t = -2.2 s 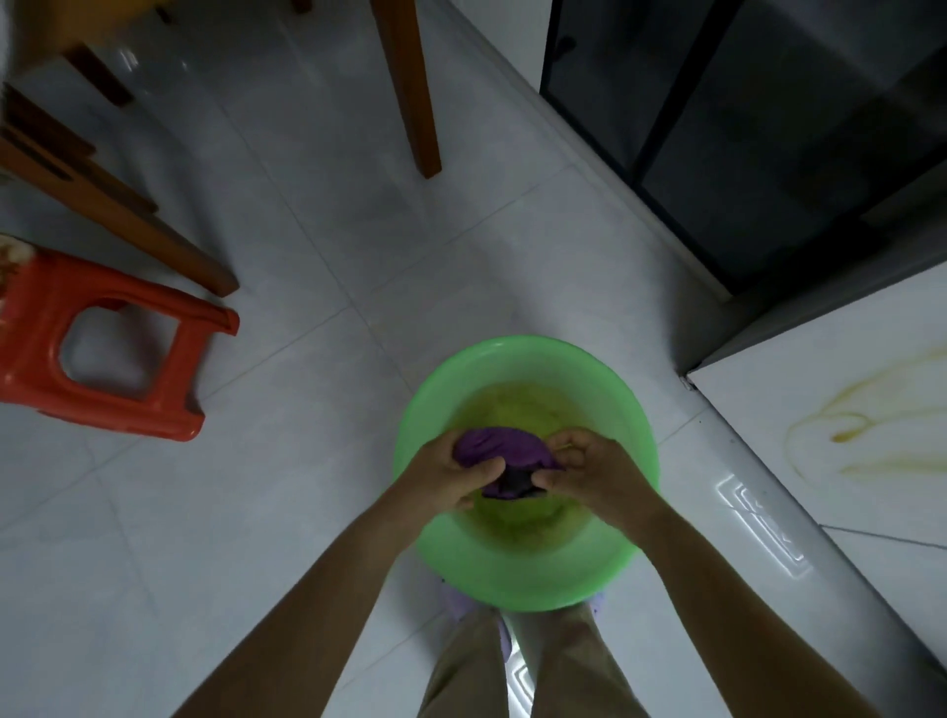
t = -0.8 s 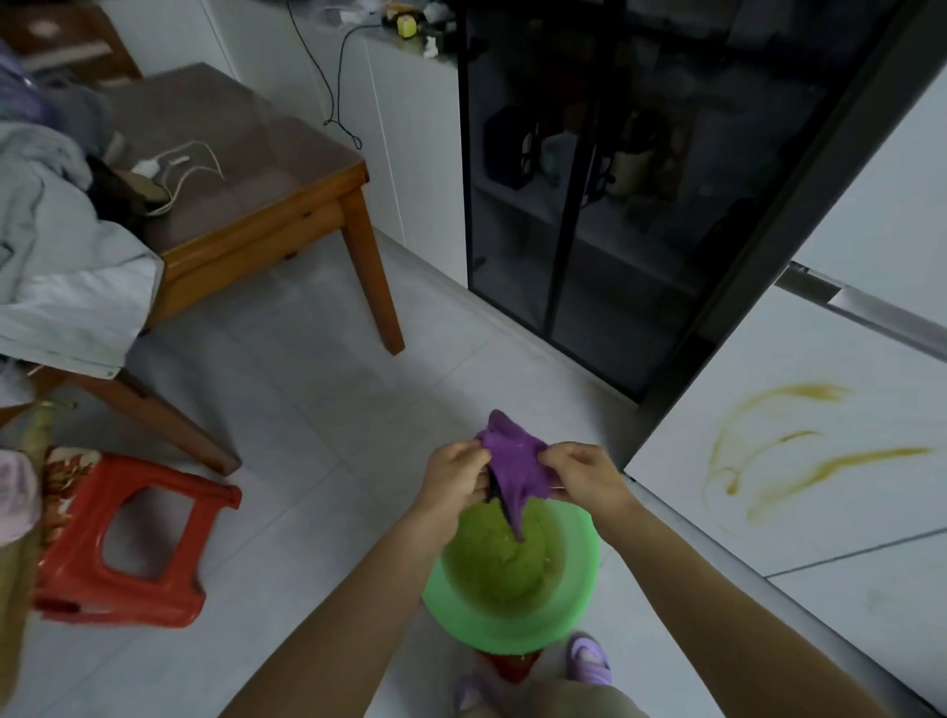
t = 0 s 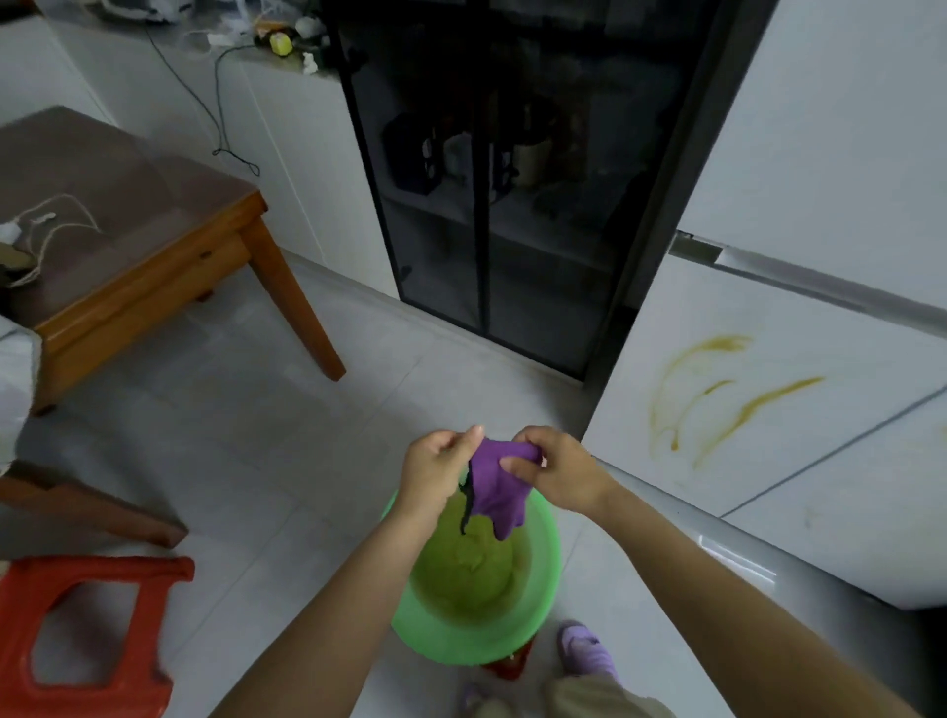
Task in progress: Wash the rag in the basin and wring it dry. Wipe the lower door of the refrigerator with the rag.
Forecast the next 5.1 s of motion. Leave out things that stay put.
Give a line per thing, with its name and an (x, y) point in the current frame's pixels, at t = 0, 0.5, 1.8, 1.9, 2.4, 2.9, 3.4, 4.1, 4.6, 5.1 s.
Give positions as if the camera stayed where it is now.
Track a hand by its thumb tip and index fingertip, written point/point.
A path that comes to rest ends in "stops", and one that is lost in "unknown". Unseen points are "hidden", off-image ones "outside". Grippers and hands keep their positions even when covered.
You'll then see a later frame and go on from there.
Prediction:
purple and black rag: (499, 480) (758, 482) outside outside outside outside outside (917, 418) outside outside
left hand: (481, 423)/(479, 450) (770, 461)/(758, 447) (915, 417)/(924, 381) (918, 413)/(923, 376) (929, 417)/(931, 376) (930, 419)/outside (929, 421)/outside (871, 446)/(878, 395) (890, 448)/(891, 397) (872, 436)/(891, 400)
right hand: (502, 460)/(511, 459) (792, 456)/(795, 452) (933, 393)/outside (937, 396)/outside outside outside outside (889, 430)/(907, 408) outside outside

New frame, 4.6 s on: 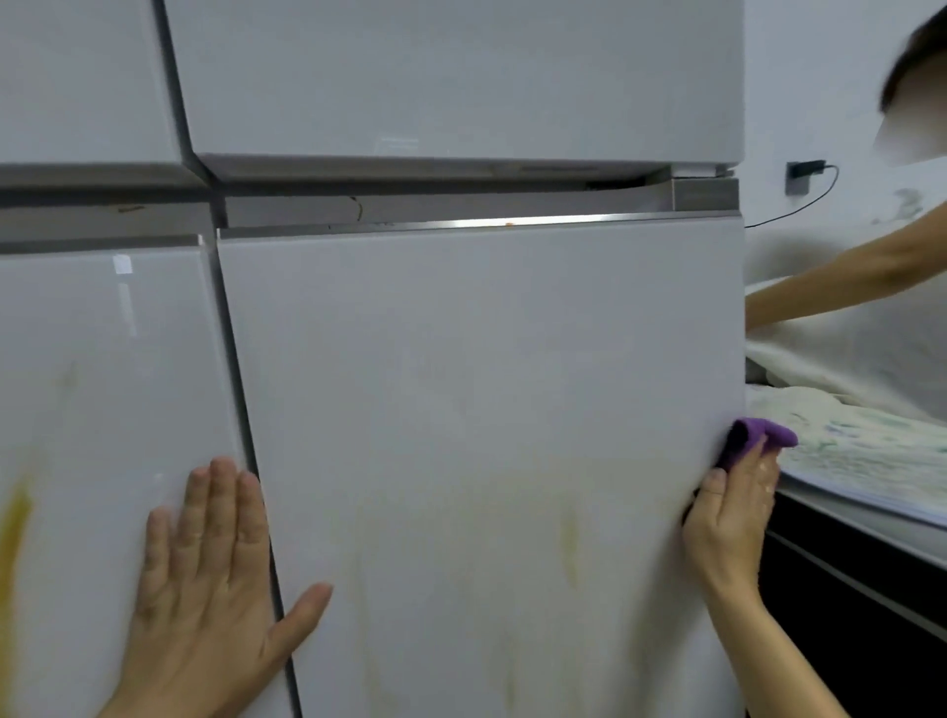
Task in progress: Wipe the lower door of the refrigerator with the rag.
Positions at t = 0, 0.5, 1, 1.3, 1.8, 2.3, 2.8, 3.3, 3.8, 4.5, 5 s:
purple and black rag: (749, 450) (502, 488) (390, 601) (703, 514) (521, 603) outside (722, 651) outside outside outside outside
left hand: (328, 563)/(249, 459) (307, 567)/(250, 464) (271, 639)/(251, 538) (308, 643)/(269, 549) (301, 646)/(269, 552) (313, 696)/(292, 593) outside/(336, 685) outside/(334, 712) outside outside outside
right hand: (716, 472)/(760, 433) (454, 509)/(495, 447) (393, 635)/(361, 583) (667, 541)/(699, 493) (473, 612)/(523, 561) outside/(375, 710) (682, 669)/(727, 642) outside outside/(591, 713) outside outside

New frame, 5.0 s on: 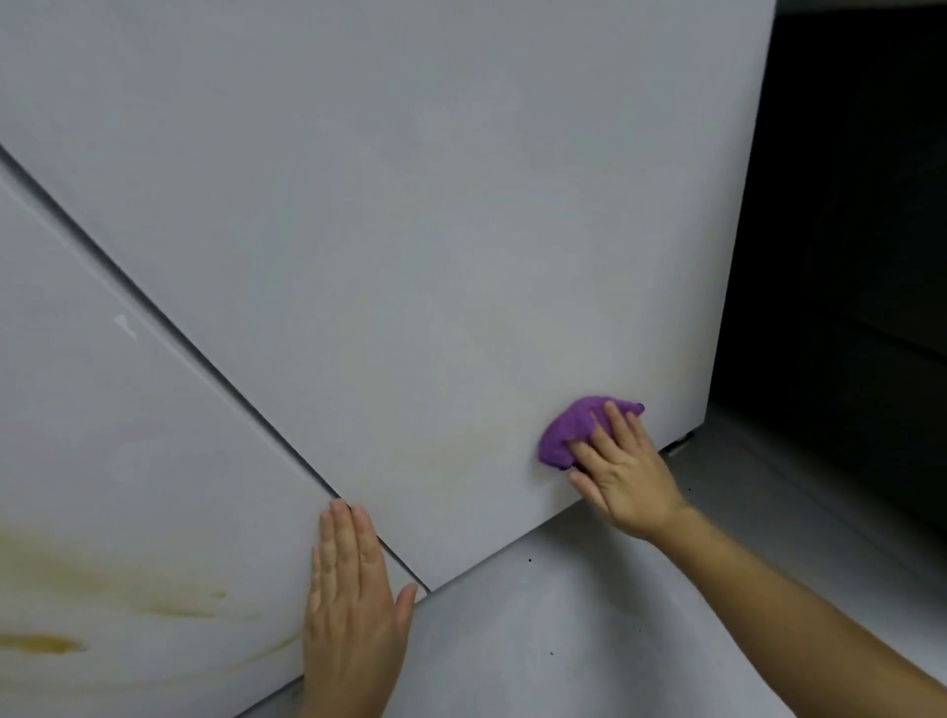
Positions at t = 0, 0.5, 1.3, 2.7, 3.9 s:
purple and black rag: (586, 429) (688, 407) (488, 460) (460, 521) (407, 441)
left hand: (417, 575)/(351, 500) (410, 576)/(356, 506) (414, 612)/(385, 530) (349, 481)/(377, 476) (382, 580)/(313, 511)
right hand: (567, 464)/(567, 440) (662, 424)/(705, 399) (487, 509)/(480, 447) (448, 492)/(446, 439) (370, 482)/(373, 412)

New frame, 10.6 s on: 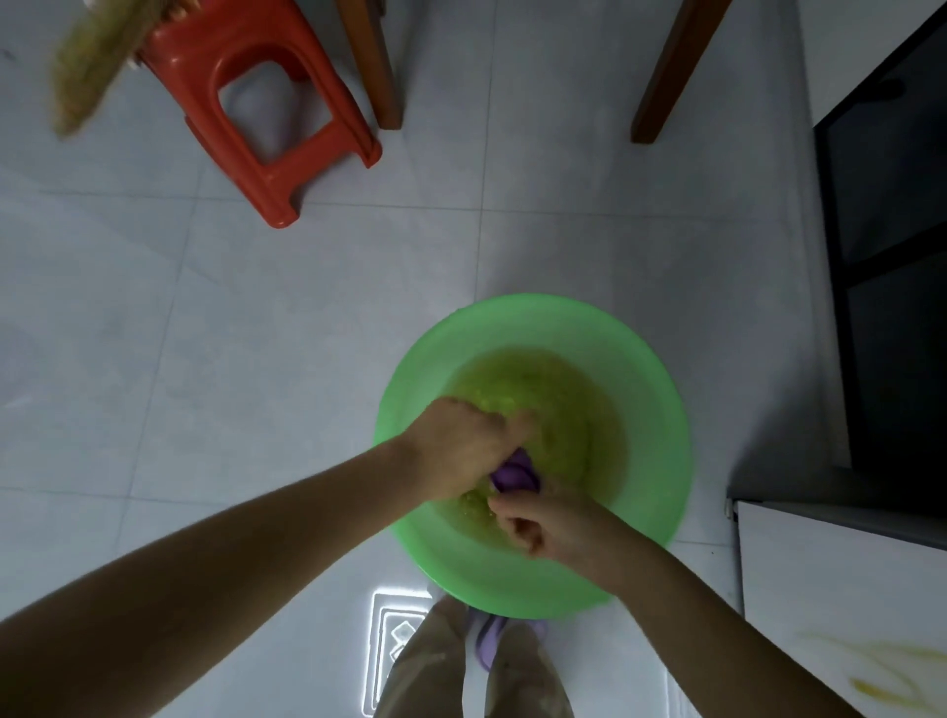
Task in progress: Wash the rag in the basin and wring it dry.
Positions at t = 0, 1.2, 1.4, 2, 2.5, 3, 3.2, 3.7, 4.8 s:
purple and black rag: (513, 474) (523, 444) (547, 480) (541, 408) (535, 401) (550, 390) (551, 370) (569, 355) (703, 479)
left hand: (504, 442)/(520, 413) (538, 443)/(530, 438) (588, 487)/(569, 470) (495, 379)/(518, 395) (475, 389)/(497, 369) (454, 365)/(482, 338) (461, 347)/(500, 321) (462, 319)/(499, 298) (675, 423)/(707, 449)
right hand: (480, 514)/(498, 503) (595, 399)/(569, 408) (549, 416)/(512, 405) (611, 400)/(609, 418) (596, 399)/(574, 387) (648, 422)/(624, 399) (636, 400)/(631, 363) (654, 381)/(667, 367) (769, 519)/(748, 489)

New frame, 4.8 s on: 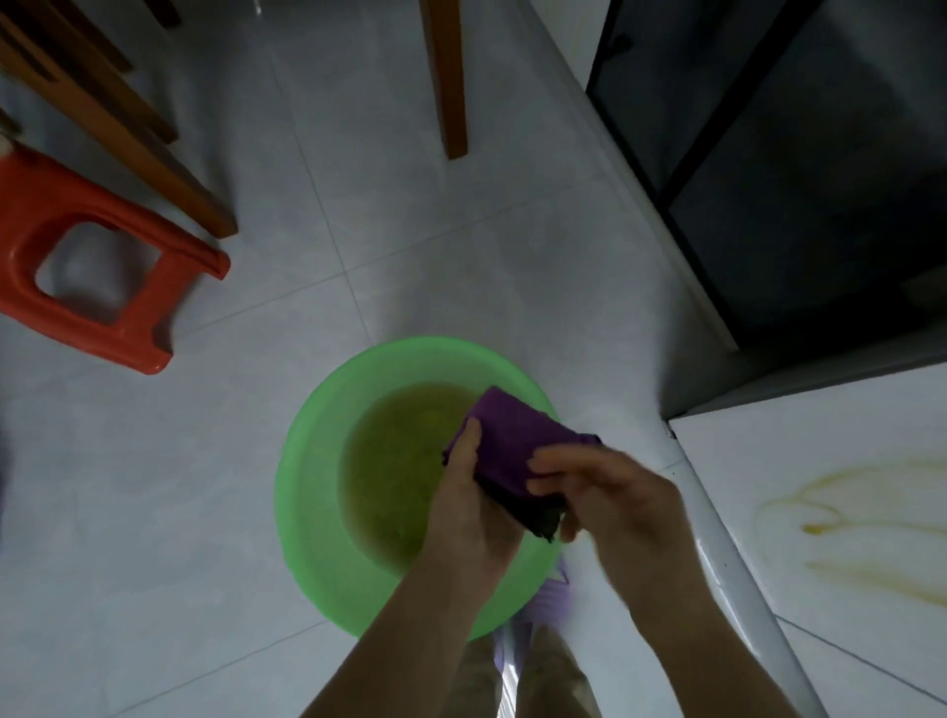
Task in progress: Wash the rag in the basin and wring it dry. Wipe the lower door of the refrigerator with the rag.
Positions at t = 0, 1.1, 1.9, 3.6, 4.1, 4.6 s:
purple and black rag: (521, 456) outside outside outside hidden hidden
left hand: (489, 418)/(537, 422) outside outside outside unknown
right hand: (564, 468)/(533, 456) outside outside outside unknown

